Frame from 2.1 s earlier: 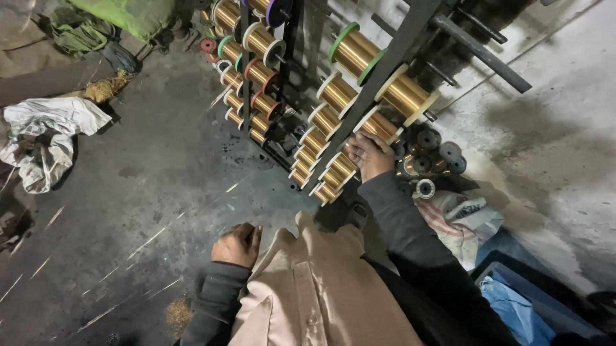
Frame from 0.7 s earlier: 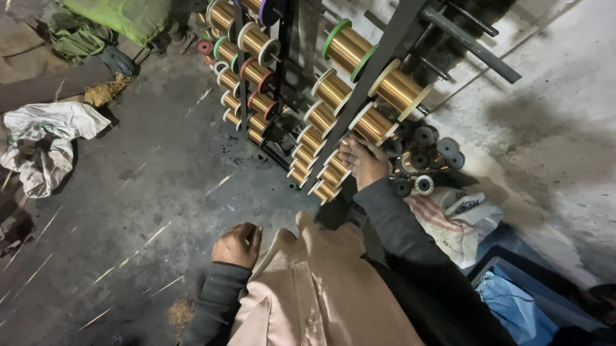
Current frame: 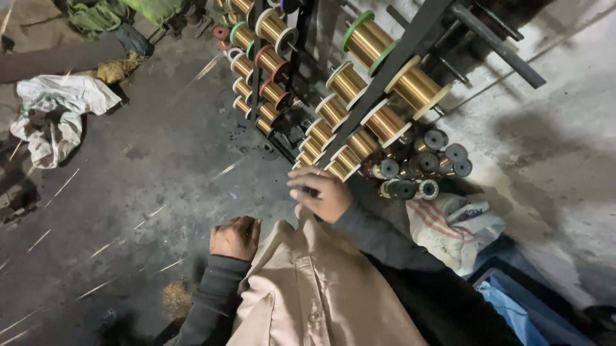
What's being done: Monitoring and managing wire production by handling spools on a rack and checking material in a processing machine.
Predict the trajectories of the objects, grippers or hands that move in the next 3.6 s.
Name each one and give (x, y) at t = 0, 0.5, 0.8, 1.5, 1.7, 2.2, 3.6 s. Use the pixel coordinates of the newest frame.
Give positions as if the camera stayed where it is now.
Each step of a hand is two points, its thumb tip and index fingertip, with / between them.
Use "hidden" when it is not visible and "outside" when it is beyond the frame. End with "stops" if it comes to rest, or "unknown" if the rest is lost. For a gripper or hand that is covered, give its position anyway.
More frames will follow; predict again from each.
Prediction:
small dark metal hand tool: (309, 191) (312, 191) (317, 190) (296, 184) (279, 182) (184, 224) (111, 250)
left hand: (254, 220)/(253, 223) (256, 234)/(255, 231) (263, 233)/(252, 222) (238, 279)/(216, 266) (219, 296)/(201, 285) outside outside
right hand: (293, 191)/(288, 183) (300, 192)/(295, 188) (306, 193)/(303, 190) (280, 190)/(279, 187) (263, 192)/(261, 186) (169, 237)/(177, 231) (102, 265)/(112, 261)

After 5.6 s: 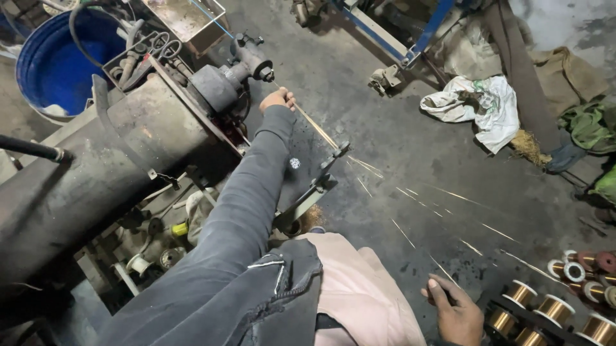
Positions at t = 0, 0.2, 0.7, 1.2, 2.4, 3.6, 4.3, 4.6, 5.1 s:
left hand: (285, 92)/(283, 95) (288, 91)/(282, 86) (279, 84)/(282, 91) (288, 91)/(293, 98) (326, 129)/(325, 131) (309, 164)/(311, 162) (342, 173)/(339, 169) (340, 177)/(336, 165) (346, 172)/(342, 161)

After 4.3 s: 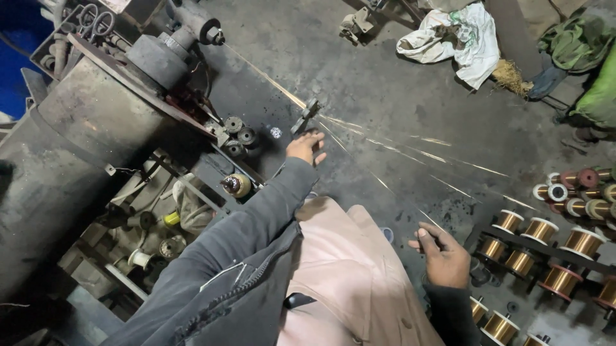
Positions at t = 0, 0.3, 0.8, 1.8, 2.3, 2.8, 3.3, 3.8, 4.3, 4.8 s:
left hand: (321, 136)/(317, 133) (321, 141)/(314, 129) (324, 134)/(319, 124) (333, 133)/(321, 123) (336, 133)/(318, 123) (329, 113)/(330, 120) (332, 110)/(336, 119) (329, 111)/(332, 122) (327, 117)/(333, 115) (326, 119)/(336, 116)

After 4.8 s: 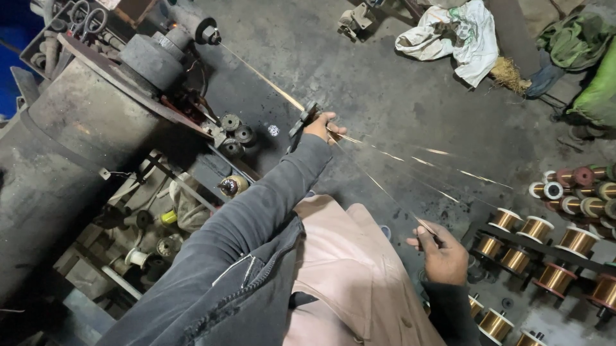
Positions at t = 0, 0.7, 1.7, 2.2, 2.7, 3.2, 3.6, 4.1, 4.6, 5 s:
small dark metal hand tool: (434, 236) (434, 236) (431, 233) (432, 232) (433, 234) (433, 236) (436, 242) (444, 268) (460, 301) (472, 324)
left hand: (326, 116)/(336, 114) (326, 115)/(335, 115) (328, 112)/(332, 107) (329, 113)/(332, 107) (328, 112)/(335, 109) (328, 110)/(336, 107) (328, 109)/(333, 109) (315, 105)/(311, 104) (300, 109)/(294, 109) (319, 163)/(319, 167)
right hand: (421, 227)/(418, 221) (420, 227)/(417, 221) (418, 224)/(415, 219) (419, 224)/(416, 219) (420, 225)/(417, 220) (421, 229)/(419, 222) (424, 234)/(422, 229) (432, 255)/(433, 251) (454, 292)/(453, 287) (469, 316)/(466, 309)

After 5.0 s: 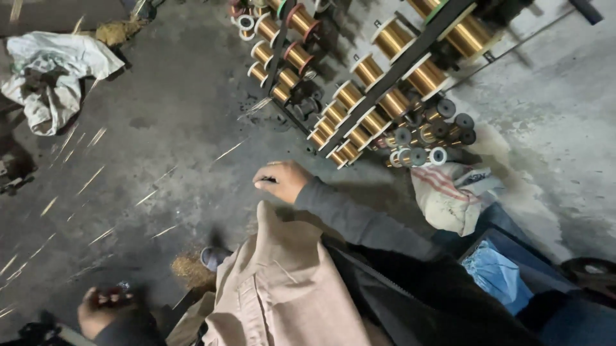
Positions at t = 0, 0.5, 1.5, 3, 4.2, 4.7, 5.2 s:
small dark metal hand tool: (269, 180) (291, 181) (307, 173) (391, 115) (402, 116) (401, 119) (399, 120)
left hand: (96, 293)/(98, 295) (222, 239)/(223, 229) (238, 197)/(235, 199) (283, 194)/(276, 205) stops
right hand: (258, 183)/(255, 181) (279, 182)/(276, 181) (292, 171)/(290, 167) (382, 109)/(375, 107) (390, 110)/(387, 111) (388, 111)/(386, 113) (387, 111)/(381, 113)

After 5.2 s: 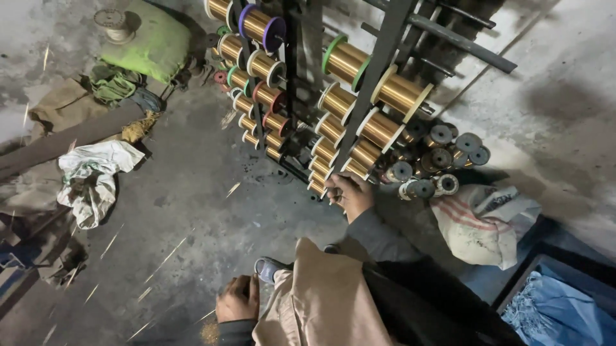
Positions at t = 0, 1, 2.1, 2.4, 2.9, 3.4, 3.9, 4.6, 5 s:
small dark metal hand tool: (351, 184) (352, 188) (351, 186) (350, 188) (350, 189) (314, 226) (321, 209) (334, 199) (337, 197)
right hand: (336, 177)/(332, 179) (336, 181)/(336, 182) (334, 183)/(336, 185) (334, 183)/(335, 183) (333, 186)/(333, 186) (297, 228)/(291, 228) (309, 210)/(302, 210) (317, 199)/(312, 199) (320, 195)/(316, 195)

